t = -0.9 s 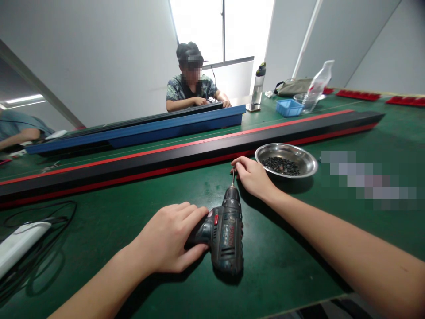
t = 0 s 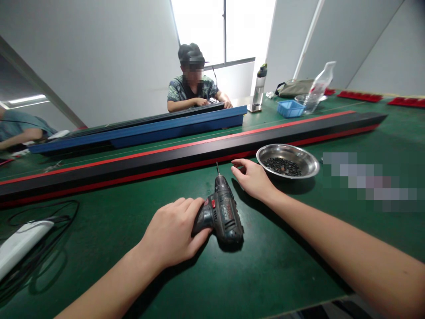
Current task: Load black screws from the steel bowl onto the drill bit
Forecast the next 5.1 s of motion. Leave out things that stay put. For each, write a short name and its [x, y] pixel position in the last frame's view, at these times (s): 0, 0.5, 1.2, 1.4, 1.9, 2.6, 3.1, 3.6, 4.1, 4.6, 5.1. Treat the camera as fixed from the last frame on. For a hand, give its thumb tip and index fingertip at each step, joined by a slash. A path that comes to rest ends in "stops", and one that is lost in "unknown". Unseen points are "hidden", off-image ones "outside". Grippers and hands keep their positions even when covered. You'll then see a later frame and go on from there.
right hand: [232, 168]/[230, 163] [231, 170]/[229, 165] [230, 172]/[227, 167] [229, 172]/[226, 167] [228, 174]/[224, 170] [234, 165]/[234, 160] [258, 156]/[271, 167] [256, 156]/[266, 169] [274, 157]/[274, 155] [274, 162]/[268, 158] [250, 154]/[253, 150]

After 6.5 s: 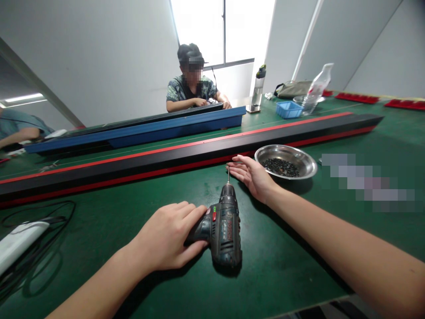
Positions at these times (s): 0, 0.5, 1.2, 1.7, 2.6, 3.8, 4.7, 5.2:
black cordless drill: [222, 228] [223, 227] [222, 226] [224, 222] [219, 209] [219, 210] [219, 215] [219, 215]
left hand: [203, 240]/[208, 214] [203, 239]/[208, 213] [203, 239]/[208, 213] [205, 235]/[207, 210] [204, 223]/[201, 204] [204, 222]/[201, 206] [202, 227]/[202, 208] [202, 228]/[202, 207]
right hand: [238, 156]/[234, 159] [237, 158]/[234, 160] [235, 157]/[228, 165] [232, 160]/[229, 164] [229, 163]/[226, 168] [227, 168]/[222, 168] [282, 132]/[274, 149] [268, 156]/[272, 165]

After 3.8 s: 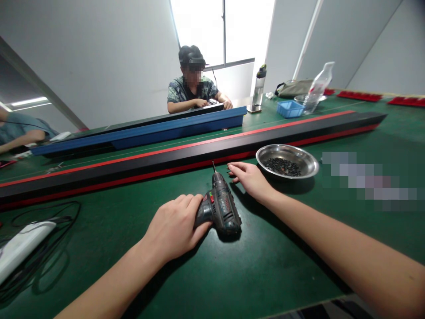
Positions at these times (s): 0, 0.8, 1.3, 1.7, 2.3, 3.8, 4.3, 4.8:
black cordless drill: [221, 208] [222, 212] [221, 212] [222, 213] [222, 213] [222, 213] [223, 218] [225, 227]
small black screw: hidden hidden hidden hidden hidden hidden [241, 159] [232, 165]
left hand: [206, 219]/[204, 204] [205, 224]/[205, 206] [205, 225]/[204, 205] [204, 225]/[205, 205] [205, 225]/[205, 206] [206, 225]/[205, 205] [205, 230]/[207, 208] [206, 237]/[210, 213]
right hand: [229, 167]/[224, 167] [282, 132]/[274, 148] [269, 155]/[272, 164] [266, 161]/[271, 172] [274, 163]/[270, 158] [266, 155]/[269, 155] [241, 159]/[239, 162] [233, 162]/[233, 167]

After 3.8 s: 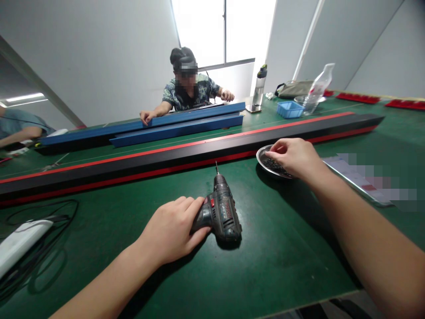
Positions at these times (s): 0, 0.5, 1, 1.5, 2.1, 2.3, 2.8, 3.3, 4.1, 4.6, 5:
black cordless drill: [222, 213] [223, 218] [225, 227] [223, 227] [224, 226] [225, 226] [220, 210] [219, 209] [219, 208] [219, 209] [222, 216]
small black screw: hidden [241, 159] [232, 165] [231, 167] [232, 167] [231, 168] hidden hidden hidden hidden hidden
left hand: [205, 225]/[205, 205] [205, 230]/[207, 208] [206, 237]/[209, 213] [205, 236]/[209, 212] [205, 236]/[209, 212] [206, 237]/[209, 212] [204, 220]/[203, 203] [204, 220]/[202, 203] [204, 220]/[201, 205] [204, 221]/[203, 203] [205, 228]/[206, 206]
right hand: [266, 155]/[269, 155] [241, 159]/[239, 162] [234, 162]/[233, 167] [230, 164]/[230, 170] [233, 158]/[228, 167] [233, 157]/[228, 167] [230, 165]/[227, 169] [230, 166]/[227, 170] [229, 170]/[225, 170] [234, 165]/[231, 165] [277, 140]/[273, 148]

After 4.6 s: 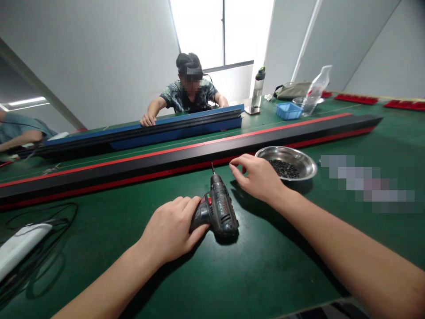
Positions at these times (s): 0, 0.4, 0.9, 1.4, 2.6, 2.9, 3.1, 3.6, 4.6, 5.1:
black cordless drill: [218, 210] [221, 217] [221, 217] [221, 218] [221, 217] [221, 217] [221, 217] [222, 217] [222, 217] [221, 232]
small black screw: hidden hidden hidden hidden hidden hidden hidden hidden [258, 153] [232, 163]
left hand: [203, 222]/[202, 205] [204, 229]/[205, 208] [204, 230]/[205, 208] [204, 229]/[205, 207] [203, 230]/[205, 207] [203, 230]/[205, 207] [203, 230]/[205, 207] [204, 231]/[205, 207] [205, 231]/[206, 208] [202, 241]/[208, 216]
right hand: [233, 166]/[230, 166] [275, 141]/[272, 149] [265, 159]/[269, 166] [262, 161]/[267, 170] [259, 161]/[266, 171] [259, 162]/[265, 171] [262, 163]/[265, 168] [266, 165]/[262, 161] [258, 155]/[257, 154] [235, 164]/[232, 161]

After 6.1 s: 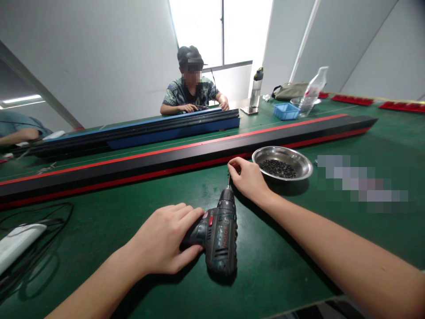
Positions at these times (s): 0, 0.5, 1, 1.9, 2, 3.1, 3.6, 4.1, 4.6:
black cordless drill: [218, 235] [219, 234] [219, 226] [213, 212] [213, 212] [215, 217] stops
left hand: [198, 244]/[204, 220] [198, 244]/[203, 221] [200, 238]/[202, 215] [198, 225]/[196, 208] [198, 224]/[196, 208] [198, 229]/[198, 210] stops
right hand: [229, 166]/[226, 168] [232, 161]/[227, 171] [230, 163]/[227, 169] [226, 169]/[223, 169] [225, 170]/[223, 169] [260, 145]/[262, 151] [265, 149]/[268, 162] [259, 162]/[261, 171] [267, 167]/[263, 164]

